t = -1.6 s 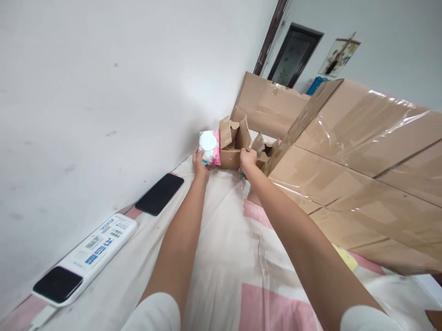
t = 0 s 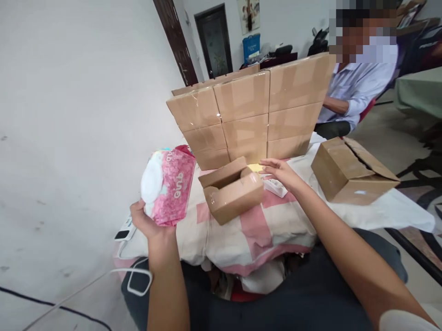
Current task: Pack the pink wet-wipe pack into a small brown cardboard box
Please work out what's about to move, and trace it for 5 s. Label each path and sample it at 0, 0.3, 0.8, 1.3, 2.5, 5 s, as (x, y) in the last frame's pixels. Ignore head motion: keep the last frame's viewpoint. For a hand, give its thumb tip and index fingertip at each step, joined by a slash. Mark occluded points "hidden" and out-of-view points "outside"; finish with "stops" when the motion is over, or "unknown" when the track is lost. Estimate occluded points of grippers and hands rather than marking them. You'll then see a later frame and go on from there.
pink wet-wipe pack: (168, 186) (191, 189) (193, 195) (198, 186) (248, 217) (244, 205)
small oblong brown cardboard box: (232, 191) (227, 195) (236, 206) (253, 212) (245, 222) (240, 211)
left hand: (145, 197)/(152, 194) (168, 200)/(172, 190) (172, 203)/(173, 190) (176, 190)/(178, 179) (242, 208)/(249, 209) (223, 216)/(211, 189)
right hand: (261, 169)/(259, 163) (232, 201)/(225, 187) (239, 208)/(247, 207) (258, 192)/(248, 191) (251, 179)/(256, 182) (277, 219)/(267, 184)

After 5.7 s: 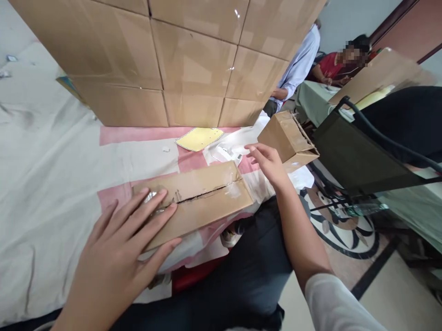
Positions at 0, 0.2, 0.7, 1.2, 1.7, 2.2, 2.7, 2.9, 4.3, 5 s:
small oblong brown cardboard box: (192, 202) (180, 204) stops
left hand: (169, 236)/(175, 205) (147, 239)/(155, 205) (145, 241)/(157, 208) (147, 239)/(158, 209) (148, 239)/(159, 209) (149, 237)/(160, 209) (150, 236)/(161, 208) stops
right hand: (248, 150)/(243, 154) (247, 152)/(246, 158) (234, 148)/(235, 157) (234, 148)/(233, 153) (232, 148)/(237, 151) (227, 151)/(238, 153) (229, 151)/(240, 153) (229, 150)/(241, 153) (239, 159)/(247, 155) (245, 160)/(248, 158)

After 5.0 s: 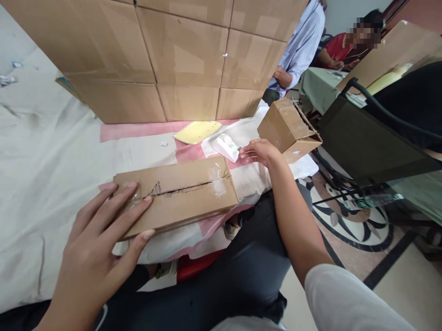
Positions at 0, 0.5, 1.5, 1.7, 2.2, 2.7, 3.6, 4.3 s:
small oblong brown cardboard box: (175, 194) (175, 194) (175, 194) (175, 194) (170, 181) (161, 181) stops
left hand: (148, 225)/(151, 197) (146, 227)/(150, 197) (147, 223)/(152, 197) (151, 223)/(154, 195) (187, 196)/(191, 167) (260, 179)/(260, 167) (261, 168)/(242, 151) (258, 167)/(243, 155)
right hand: (244, 151)/(246, 149) (241, 153)/(247, 153) (239, 155)/(241, 158) (240, 156)/(242, 158) (241, 156)/(245, 159) (241, 155)/(249, 162) stops

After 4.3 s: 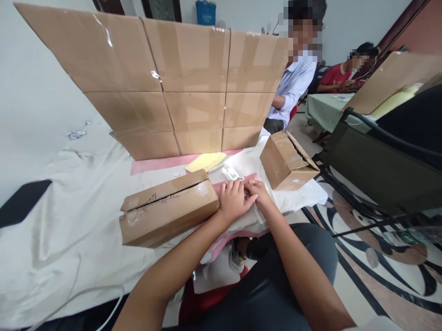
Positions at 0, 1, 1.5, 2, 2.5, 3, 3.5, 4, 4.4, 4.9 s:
left hand: (256, 195)/(244, 183) (252, 195)/(243, 183) (251, 196)/(243, 182) (250, 195)/(243, 182) (249, 196)/(245, 182) (247, 195)/(244, 181) (244, 195)/(243, 181) (251, 198)/(248, 181) (236, 215)/(238, 202) (172, 242)/(174, 219)
right hand: (241, 183)/(251, 189) (241, 183)/(252, 190) (240, 182)/(250, 191) (239, 182)/(250, 190) (242, 183)/(250, 193) (242, 182)/(250, 192) (241, 179)/(240, 179) (250, 183)/(253, 195) (238, 200)/(242, 216) (171, 245)/(190, 266)

